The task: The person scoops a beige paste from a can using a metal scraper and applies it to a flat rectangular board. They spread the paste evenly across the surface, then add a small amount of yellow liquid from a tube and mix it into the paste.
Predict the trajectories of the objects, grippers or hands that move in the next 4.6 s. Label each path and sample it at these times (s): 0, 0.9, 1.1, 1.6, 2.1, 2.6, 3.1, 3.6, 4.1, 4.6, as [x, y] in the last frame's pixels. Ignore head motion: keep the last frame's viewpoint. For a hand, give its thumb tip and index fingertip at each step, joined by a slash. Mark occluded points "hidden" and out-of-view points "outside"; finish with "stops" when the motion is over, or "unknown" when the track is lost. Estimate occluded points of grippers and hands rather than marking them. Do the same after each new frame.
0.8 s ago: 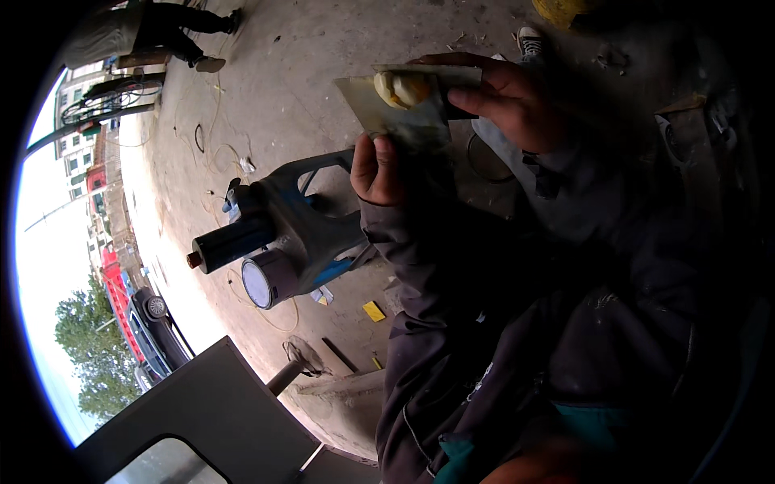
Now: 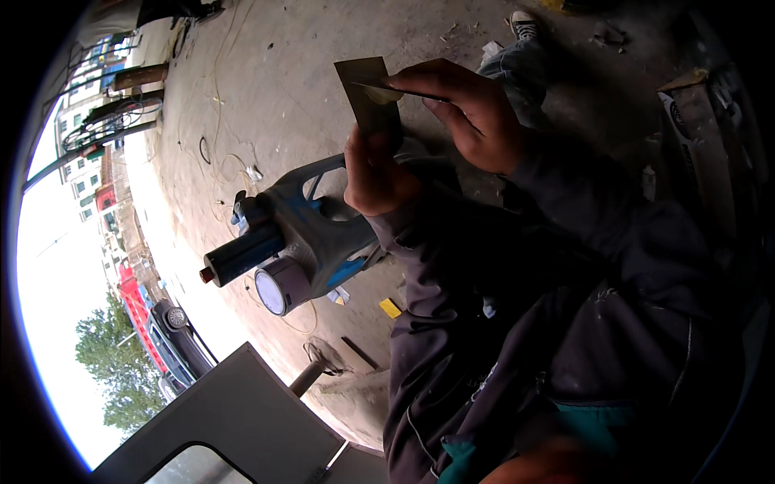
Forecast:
rectangular metal mixing plate: [369, 97] [366, 106] [367, 111] [398, 136] [420, 122] [437, 135] [422, 140] [430, 128] [403, 143] [320, 77]
dark stained metal scraper: [406, 92] [406, 123] [427, 79] [423, 75] [436, 58] outside outside [527, 76] [499, 65] [460, 10]
left hand: [372, 140]/[361, 121] [370, 140]/[366, 125] [365, 145]/[358, 130] [371, 155]/[375, 140] [400, 140]/[410, 127] [414, 147]/[429, 127] [407, 152]/[416, 131] [412, 143]/[423, 123] [391, 160]/[393, 142] [329, 96]/[320, 78]
right hand: [437, 98]/[401, 82] [436, 120]/[401, 115] [442, 91]/[414, 72] [451, 55]/[411, 29] [461, 39]/[420, 18] outside outside [490, 56]/[490, 67] [502, 52]/[483, 37] outside

